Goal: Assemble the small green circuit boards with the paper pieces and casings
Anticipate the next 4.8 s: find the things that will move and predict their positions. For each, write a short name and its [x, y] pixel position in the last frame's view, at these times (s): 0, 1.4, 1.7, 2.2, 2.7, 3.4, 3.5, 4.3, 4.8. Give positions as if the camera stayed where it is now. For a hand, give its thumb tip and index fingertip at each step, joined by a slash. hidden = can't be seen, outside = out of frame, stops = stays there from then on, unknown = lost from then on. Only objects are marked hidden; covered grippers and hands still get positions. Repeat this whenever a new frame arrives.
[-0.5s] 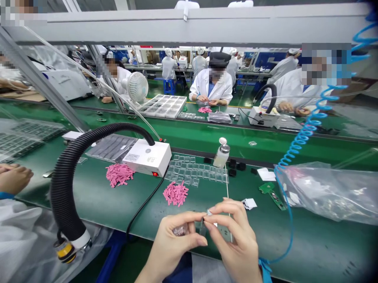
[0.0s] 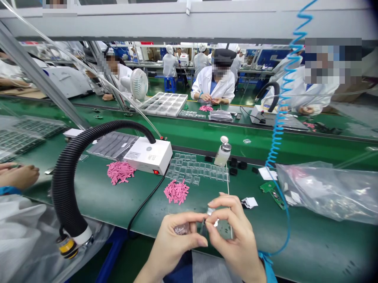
small dark LCD glass panel: [203, 226] [98, 261] [95, 258] [98, 250] [82, 262] [100, 245] [99, 242] [145, 234] [185, 221]
left hand: [211, 241]/[209, 218] [92, 268]/[98, 256] [90, 263]/[95, 251] [97, 248]/[101, 244] [101, 250]/[95, 252] [99, 245]/[101, 241] [97, 246]/[99, 240] [143, 239]/[147, 230] [182, 224]/[183, 211]
right hand: [211, 219]/[210, 225] [209, 217]/[212, 211] [209, 217]/[211, 213] [208, 217]/[211, 213] [208, 218]/[211, 214] [209, 217]/[211, 214] [209, 217]/[211, 214] [202, 221]/[202, 217] [189, 231]/[192, 218]

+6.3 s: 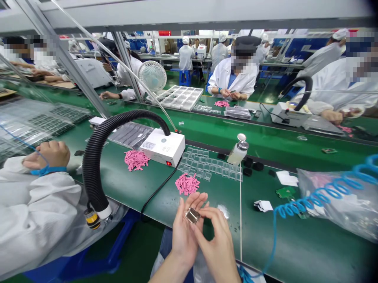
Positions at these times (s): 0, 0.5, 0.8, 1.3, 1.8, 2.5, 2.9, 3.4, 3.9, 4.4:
small dark LCD glass panel: [193, 215] [193, 217] [180, 220] [174, 220] [180, 223] [186, 227] [187, 229] [187, 229] [186, 230] [190, 226]
clear plastic casing: [191, 215] [192, 216] [180, 218] [174, 218] [180, 221] hidden hidden hidden [186, 230] [190, 226]
left hand: [184, 198]/[196, 194] [188, 200]/[195, 194] [180, 203]/[181, 200] [175, 204]/[177, 203] [181, 205]/[188, 205] [187, 204]/[194, 213] [189, 206]/[196, 212] [189, 206]/[196, 212] [189, 206]/[197, 214] [196, 208]/[201, 214]
right hand: [197, 223]/[198, 216] [194, 223]/[196, 216] [189, 216]/[186, 213] [201, 187]/[200, 191] [202, 187]/[201, 191] [190, 219]/[190, 224] [190, 219]/[189, 224] [191, 218]/[189, 224] [194, 215]/[196, 220] [261, 202]/[271, 194]

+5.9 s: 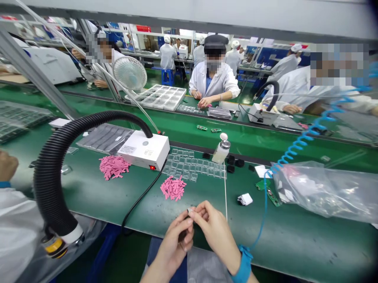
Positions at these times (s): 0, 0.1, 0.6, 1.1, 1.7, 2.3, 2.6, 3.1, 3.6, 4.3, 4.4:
small dark LCD glass panel: [182, 235] [180, 235] [179, 236] [181, 238] [181, 239] [181, 239] [182, 237] [181, 234] [189, 234] [189, 226] [189, 225]
clear plastic casing: [182, 235] [180, 235] [179, 236] [181, 238] [181, 239] [181, 239] [182, 237] [181, 234] [189, 234] [189, 226] [189, 225]
white square paper piece: [191, 211] [190, 211] [191, 216] [191, 219] [192, 220] [193, 221] [193, 220] [192, 215] [198, 208] [204, 220] [198, 226]
left hand: [193, 219]/[192, 212] [192, 219]/[191, 212] [185, 214]/[186, 223] [187, 216]/[187, 224] [188, 216]/[186, 224] [190, 218]/[188, 227] [190, 215]/[189, 227] [186, 214]/[189, 218] [192, 210]/[196, 211] [186, 205]/[193, 203] [187, 205]/[193, 202]
right hand: [191, 212]/[195, 215] [191, 214]/[193, 214] [191, 219]/[193, 214] [194, 214]/[187, 214] [194, 214]/[187, 214] [195, 214]/[191, 218] [199, 212]/[198, 218] [213, 205]/[215, 202] [197, 215]/[200, 208] [202, 226]/[201, 216] [197, 232]/[197, 220]

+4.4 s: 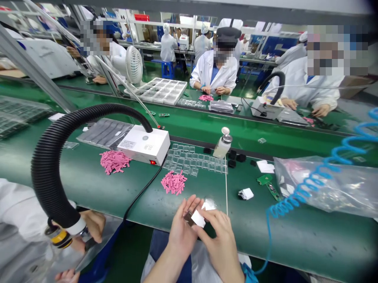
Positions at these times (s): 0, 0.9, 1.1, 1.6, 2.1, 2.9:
white square paper piece: [198, 219] [194, 221] [194, 220] [189, 218] stops
right hand: [197, 225]/[197, 214] [193, 228]/[199, 223] [193, 227]/[198, 222] [195, 229]/[196, 217] [198, 227]/[194, 222] [195, 228]/[188, 224]

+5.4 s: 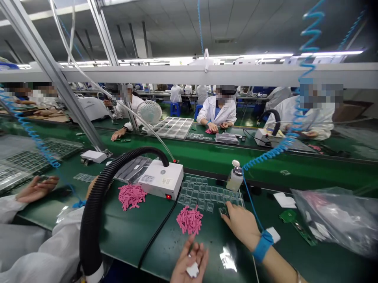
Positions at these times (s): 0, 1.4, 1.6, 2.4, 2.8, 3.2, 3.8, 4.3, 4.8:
small green circuit board: [305, 234] hidden hidden [311, 243] [218, 258] [216, 258] [219, 261] [222, 261] [237, 256]
right hand: [226, 214]/[225, 206] [231, 277]/[231, 266] [292, 233]/[288, 230] [310, 255]/[311, 257] [218, 276]/[217, 266] [217, 278]/[215, 266] [219, 278]/[218, 269] [217, 274]/[217, 264] [223, 259]/[222, 262]

